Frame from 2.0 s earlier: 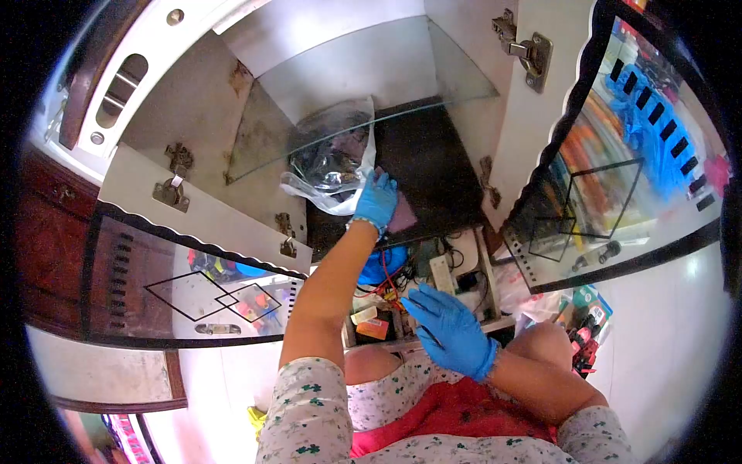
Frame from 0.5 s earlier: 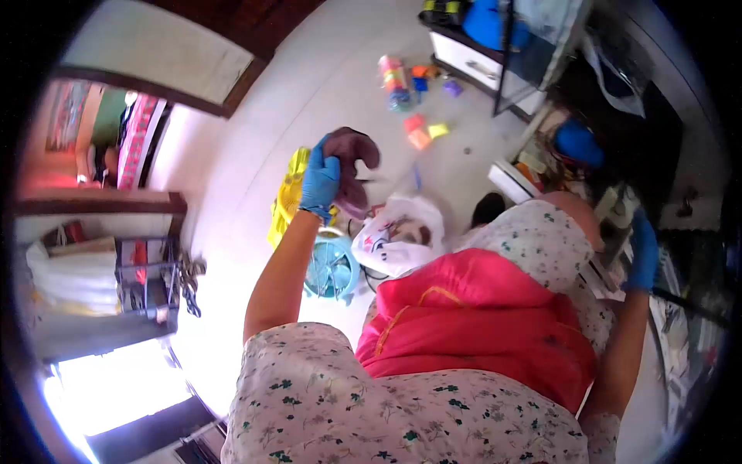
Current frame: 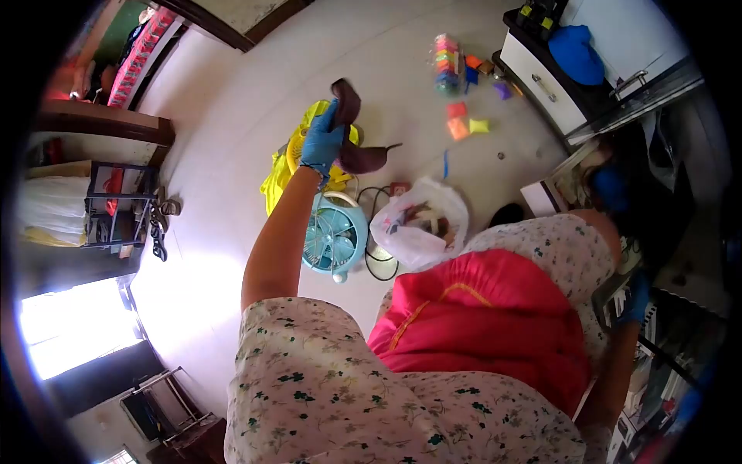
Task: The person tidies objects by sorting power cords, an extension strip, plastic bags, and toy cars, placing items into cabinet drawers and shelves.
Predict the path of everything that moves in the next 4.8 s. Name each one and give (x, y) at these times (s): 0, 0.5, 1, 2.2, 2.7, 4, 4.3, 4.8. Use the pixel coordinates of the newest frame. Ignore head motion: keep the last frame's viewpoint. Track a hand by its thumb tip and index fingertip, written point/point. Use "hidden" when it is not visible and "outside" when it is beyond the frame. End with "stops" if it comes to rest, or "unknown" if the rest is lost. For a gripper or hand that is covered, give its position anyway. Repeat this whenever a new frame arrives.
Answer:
purple cleaning cloth: (351, 137) (398, 155) stops
pink power strip with black cord: (399, 189) (399, 189) (399, 189) (415, 193) (430, 60) (659, 344) hidden hidden
left hand: (340, 121)/(333, 102) (399, 238)/(404, 216) (385, 204)/(383, 207) (425, 213)/(430, 216) (412, 100)/(430, 96) unknown
right hand: (644, 270)/(641, 267) (639, 281)/(636, 275) (635, 296)/(634, 291) (638, 320)/(650, 302) (671, 250)/(663, 226) (640, 348)/(662, 308) unknown

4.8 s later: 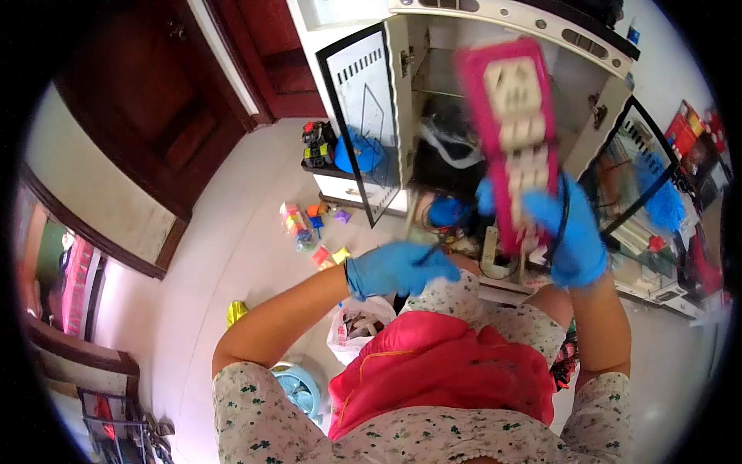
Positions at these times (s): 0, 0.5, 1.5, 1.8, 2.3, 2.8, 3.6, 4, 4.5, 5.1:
pink power strip with black cord: (515, 145) (453, 287) (634, 169) (620, 177) (617, 183) (589, 201) (527, 259) (499, 278) (500, 247) (496, 238)
left hand: (443, 281)/(452, 274) (458, 245)/(468, 249) (460, 245)/(472, 230) (547, 241)/(548, 166) (574, 278)/(583, 265) (533, 256)/(543, 247) (541, 253)/(559, 233) (496, 256)/(485, 248) (494, 241)/(487, 233) (467, 221)/(468, 205)
right hand: (522, 202)/(513, 175) (511, 312)/(506, 255) (645, 192)/(632, 175) (644, 207)/(616, 181) (648, 208)/(613, 191) (598, 210)/(587, 204) (539, 262)/(529, 253) (508, 268)/(497, 272) (507, 238)/(500, 240) (498, 214)/(498, 228)

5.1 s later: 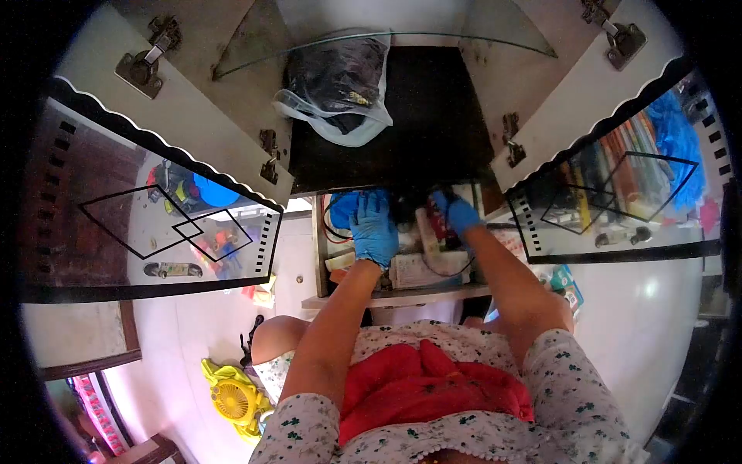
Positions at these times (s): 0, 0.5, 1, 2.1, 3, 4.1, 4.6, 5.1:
pink power strip with black cord: (441, 218) (442, 215) (431, 209) (428, 203) stops
blue fabric cap: (216, 190) (216, 190) (216, 190) (216, 190) (216, 190) (216, 190) (201, 182) (221, 202)
left hand: (390, 219)/(386, 195) (375, 219)/(376, 193) (367, 219)/(353, 194) (228, 393)/(225, 384) (309, 439)/(312, 435) (284, 380)/(287, 380) (202, 225)/(182, 195) (224, 216)/(224, 215)
right hand: (435, 193)/(440, 207) (450, 213)/(460, 204) (433, 219)/(442, 197) (510, 212)/(512, 194) (523, 180)/(516, 176) (500, 223)/(503, 206) (496, 228)/(496, 218) (490, 238)/(490, 226)

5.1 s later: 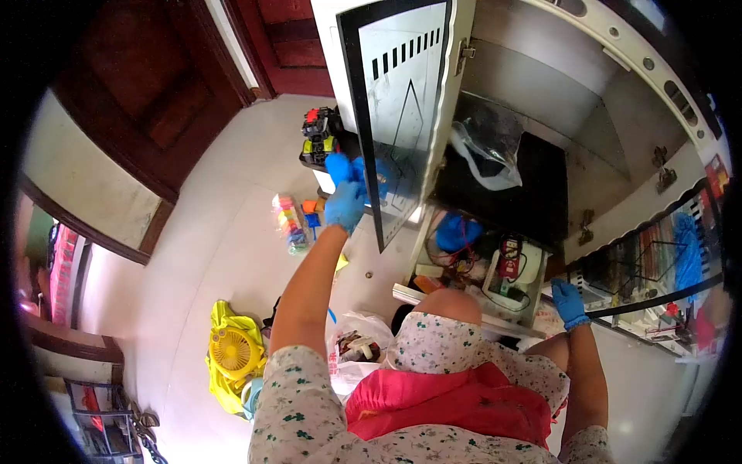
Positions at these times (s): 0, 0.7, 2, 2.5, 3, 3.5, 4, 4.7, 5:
blue fabric cap: (350, 174) (409, 274) (491, 282) (461, 275) stops
white cabinet drawer: (478, 267) (478, 267) (478, 267) (478, 267) (478, 267) (478, 267) (478, 267) (476, 269) (489, 253)
left hand: (359, 184)/(356, 184) (409, 296)/(405, 289) (489, 279)/(500, 250) (382, 297)/(383, 285) unknown
right hand: (554, 289)/(554, 282) (554, 294)/(554, 282) (555, 302)/(556, 290) (560, 307)/(558, 298) (551, 315)/(550, 312) (502, 346)/(504, 344) (504, 323)/(501, 325) (510, 317)/(507, 320) (532, 294)/(531, 294)

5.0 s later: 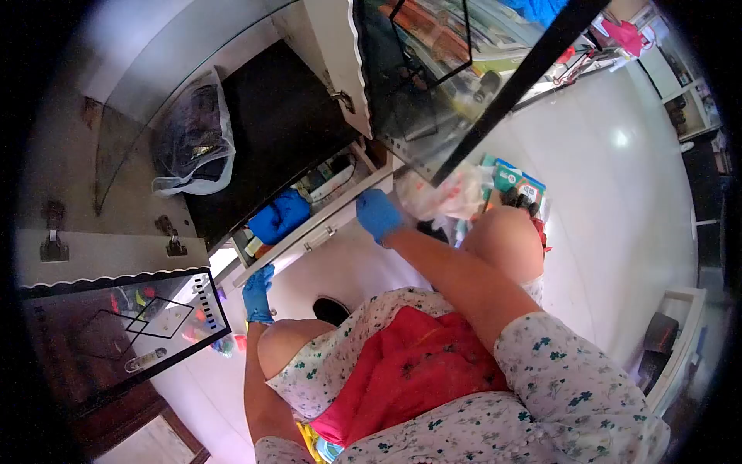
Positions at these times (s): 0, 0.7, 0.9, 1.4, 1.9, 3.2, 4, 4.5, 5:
white cabinet drawer: (307, 206) (297, 199) (276, 228) stops
red-printed plastic bag of gloves: (441, 193) (441, 193) (438, 195) (460, 192) (540, 185) outside (190, 459) (194, 462) outside
beige rubber gloves: hidden hidden hidden hidden hidden hidden (177, 380) (179, 387) (230, 407)
left hand: (261, 276)/(270, 270) (250, 247)/(251, 238) (253, 266)/(252, 256) (271, 324)/(271, 317) (254, 353)/(251, 340) (262, 371)/(211, 347) (224, 427)/(206, 411) (231, 430)/(209, 412) (246, 442)/(213, 436)
right hand: (364, 209)/(367, 207) (408, 214)/(409, 212) (429, 215)/(431, 214) (450, 181)/(453, 175) (556, 134)/(560, 140) (167, 434)/(193, 437) (209, 411)/(194, 352) (217, 423)/(190, 359) (200, 355)/(205, 348)

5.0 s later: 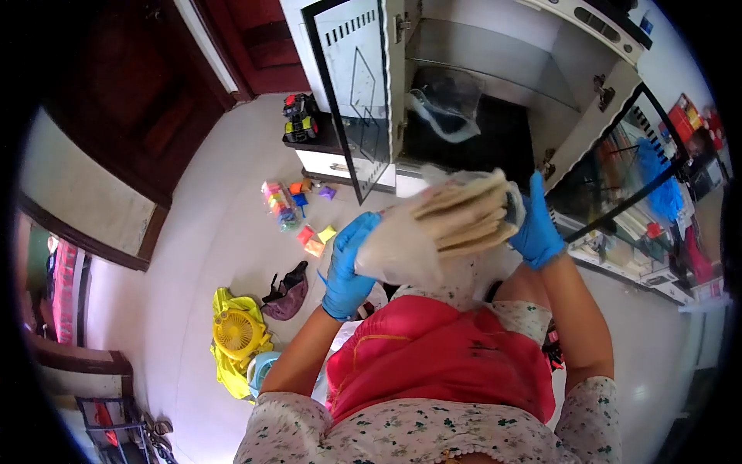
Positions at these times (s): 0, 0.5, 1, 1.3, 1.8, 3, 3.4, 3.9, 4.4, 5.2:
red-printed plastic bag of gloves: (435, 232) (467, 249) (470, 253) (466, 249) (465, 244) (439, 234) (442, 234) (449, 233) (464, 231) (465, 233)
beige rubber gloves: (461, 215) (490, 274) (490, 292) (483, 288) (481, 276) (501, 269) (499, 269) (512, 290) (526, 312) (497, 291)
left hand: (381, 257)/(376, 225) (411, 278)/(434, 242) (461, 314)/(467, 245) (450, 270)/(461, 247) (446, 249)/(457, 229) (466, 291)/(474, 258) (473, 298)/(481, 256) (472, 280)/(480, 255) (472, 253)/(467, 248) (471, 272)/(484, 250)
right hand: (521, 178)/(482, 182) (535, 221)/(513, 214) (521, 247)/(516, 235) (524, 251)/(525, 233) (512, 296)/(508, 267) (545, 273)/(536, 277) (536, 286)/(528, 282) (542, 283)/(529, 275) (554, 301)/(534, 294) (535, 284)/(518, 276)

